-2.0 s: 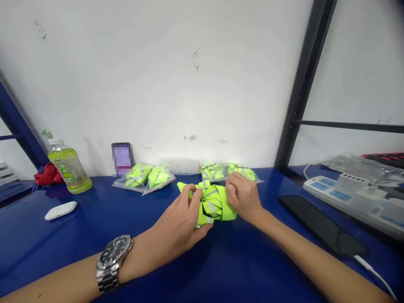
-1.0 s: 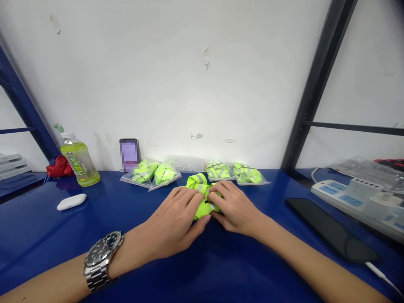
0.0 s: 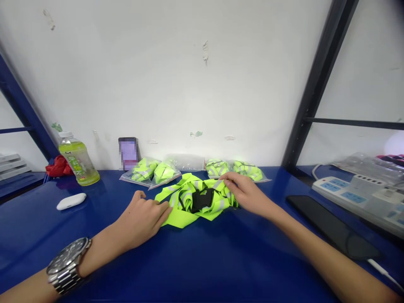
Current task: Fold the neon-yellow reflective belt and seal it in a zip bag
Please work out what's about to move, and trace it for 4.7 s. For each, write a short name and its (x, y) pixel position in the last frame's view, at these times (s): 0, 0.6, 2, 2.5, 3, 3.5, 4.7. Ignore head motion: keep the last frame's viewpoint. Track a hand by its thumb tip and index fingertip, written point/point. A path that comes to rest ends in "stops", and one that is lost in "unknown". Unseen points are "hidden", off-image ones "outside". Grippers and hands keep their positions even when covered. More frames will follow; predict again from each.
neon-yellow reflective belt: (197, 199) (214, 202) (214, 149) (229, 148) (195, 169) (191, 191) (195, 183)
left hand: (169, 208)/(161, 215) (197, 199)/(206, 188) (217, 204)/(211, 172) (216, 223)/(215, 213) (177, 152)/(183, 147) (205, 172)/(211, 166) (197, 219)/(199, 214)
right hand: (226, 181)/(219, 183) (228, 173)/(222, 176) (206, 113)/(205, 120) (248, 53)/(253, 51) (221, 183)/(213, 175) (201, 216)/(201, 206) (212, 223)/(201, 203)

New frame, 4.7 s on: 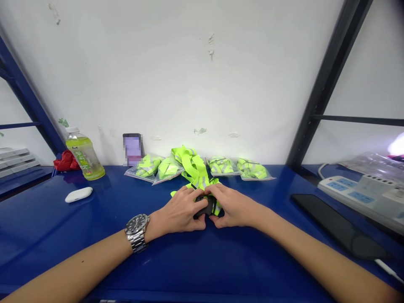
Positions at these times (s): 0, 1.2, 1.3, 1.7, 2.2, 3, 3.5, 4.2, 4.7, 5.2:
neon-yellow reflective belt: (198, 179) (194, 173) (195, 174) (196, 178) (197, 181) (194, 174) (198, 175) (196, 169) (201, 174) (197, 180)
left hand: (201, 215)/(202, 209) (184, 202)/(186, 179) (187, 203)/(189, 179) (192, 211)/(197, 185) (192, 218)/(196, 190) (202, 215)/(208, 198) (208, 181)/(210, 181) (192, 147)/(189, 152) (203, 176)/(199, 167) (187, 177)/(189, 181)
right hand: (216, 218)/(205, 199) (224, 199)/(220, 182) (221, 202)/(218, 187) (220, 210)/(220, 197) (219, 213)/(219, 200) (218, 198)/(215, 188) (220, 197)/(217, 185) (199, 183)/(185, 183) (214, 166)/(219, 165) (206, 178)/(207, 182)

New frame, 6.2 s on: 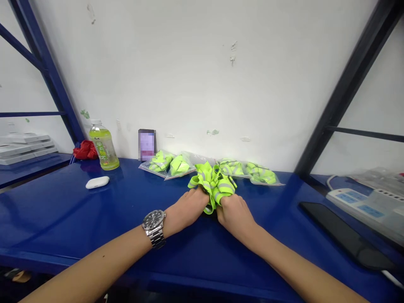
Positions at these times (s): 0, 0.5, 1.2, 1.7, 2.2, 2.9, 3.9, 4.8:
left hand: (200, 203)/(208, 202) (210, 214)/(208, 217) (210, 213)/(209, 212) (202, 215)/(216, 205) (207, 218)/(213, 201) (202, 207)/(210, 198) (204, 197)/(204, 205) (206, 209)/(206, 207)
right hand: (223, 205)/(222, 211) (223, 208)/(221, 212) (213, 216)/(220, 220) (214, 218)/(221, 220) (218, 217)/(215, 209) (212, 212)/(209, 201) (213, 197)/(212, 205) (216, 207)/(216, 208)

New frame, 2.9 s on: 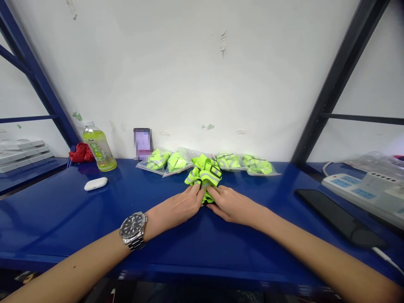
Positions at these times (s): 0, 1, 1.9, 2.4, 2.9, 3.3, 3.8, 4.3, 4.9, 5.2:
neon-yellow reflective belt: (204, 177) (207, 182) (206, 182) (205, 179) (207, 179) (208, 179) (207, 195) (205, 192) stops
left hand: (200, 201)/(208, 191) (201, 191)/(202, 198) (204, 202)/(204, 200) (201, 182)/(198, 182) (195, 180)/(196, 185) (202, 197)/(194, 194) (194, 194)/(196, 194) (193, 190)/(199, 187) (206, 206)/(212, 188) (201, 198)/(208, 191)
right hand: (210, 205)/(207, 194) (210, 191)/(210, 198) (214, 199)/(214, 201) (215, 183)/(213, 185) (211, 199)/(212, 184) (213, 194)/(216, 192) (218, 191)/(220, 200) (217, 206)/(213, 190) (220, 204)/(213, 192) (216, 200)/(219, 201)

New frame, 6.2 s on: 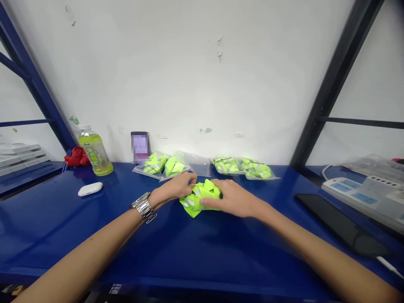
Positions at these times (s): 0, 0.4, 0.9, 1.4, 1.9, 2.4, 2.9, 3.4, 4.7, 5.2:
neon-yellow reflective belt: (201, 198) (202, 199) (204, 196) (207, 200) (205, 181) (211, 174) (217, 167) (216, 167) (219, 178) (223, 183)
clear zip bag: (194, 164) (194, 164) (194, 164) (194, 164) (194, 164) (194, 164) (194, 164) (194, 164) (189, 162) (179, 164)
left hand: (193, 186)/(193, 187) (195, 183)/(196, 186) (196, 214)/(198, 190) (191, 204)/(200, 189) (195, 186)/(200, 161) (220, 175)/(206, 149) (224, 170)/(205, 140) (219, 171)/(220, 161) (193, 167)/(193, 170) (201, 186)/(204, 186)
right hand: (204, 197)/(214, 195) (205, 213)/(212, 199) (208, 202)/(213, 190) (208, 206)/(215, 202) (213, 185)/(207, 182) (211, 180)/(207, 172) (220, 178)/(212, 165) (216, 179)/(217, 171) (220, 187)/(227, 183) (222, 187)/(225, 183)

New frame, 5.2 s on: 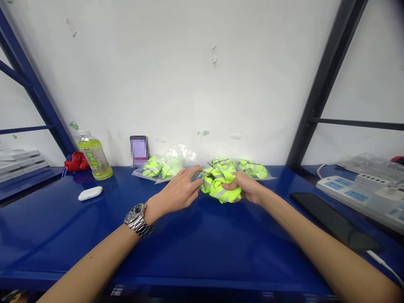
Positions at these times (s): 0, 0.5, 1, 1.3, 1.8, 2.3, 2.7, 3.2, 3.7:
neon-yellow reflective belt: (220, 184) (220, 190) (220, 192) (220, 191) (222, 192) (220, 197) (217, 202) (215, 199) (210, 204)
clear zip bag: (178, 167) (174, 187) (164, 202) (167, 200) (170, 194) (172, 191) (177, 195) (176, 192) (172, 202)
left hand: (199, 188)/(202, 188) (195, 203)/(206, 172) (186, 218)/(193, 167) (189, 215)/(194, 169) (195, 211)/(195, 173) (199, 213)/(202, 169) (205, 220)/(209, 172) (207, 219)/(212, 171) (199, 217)/(209, 173)
right hand: (220, 188)/(222, 184) (220, 193)/(220, 190) (221, 195)/(221, 192) (221, 194)/(222, 192) (224, 193)/(222, 190) (226, 201)/(227, 198) (218, 205)/(221, 205) (210, 201)/(214, 198) (203, 200)/(207, 204)

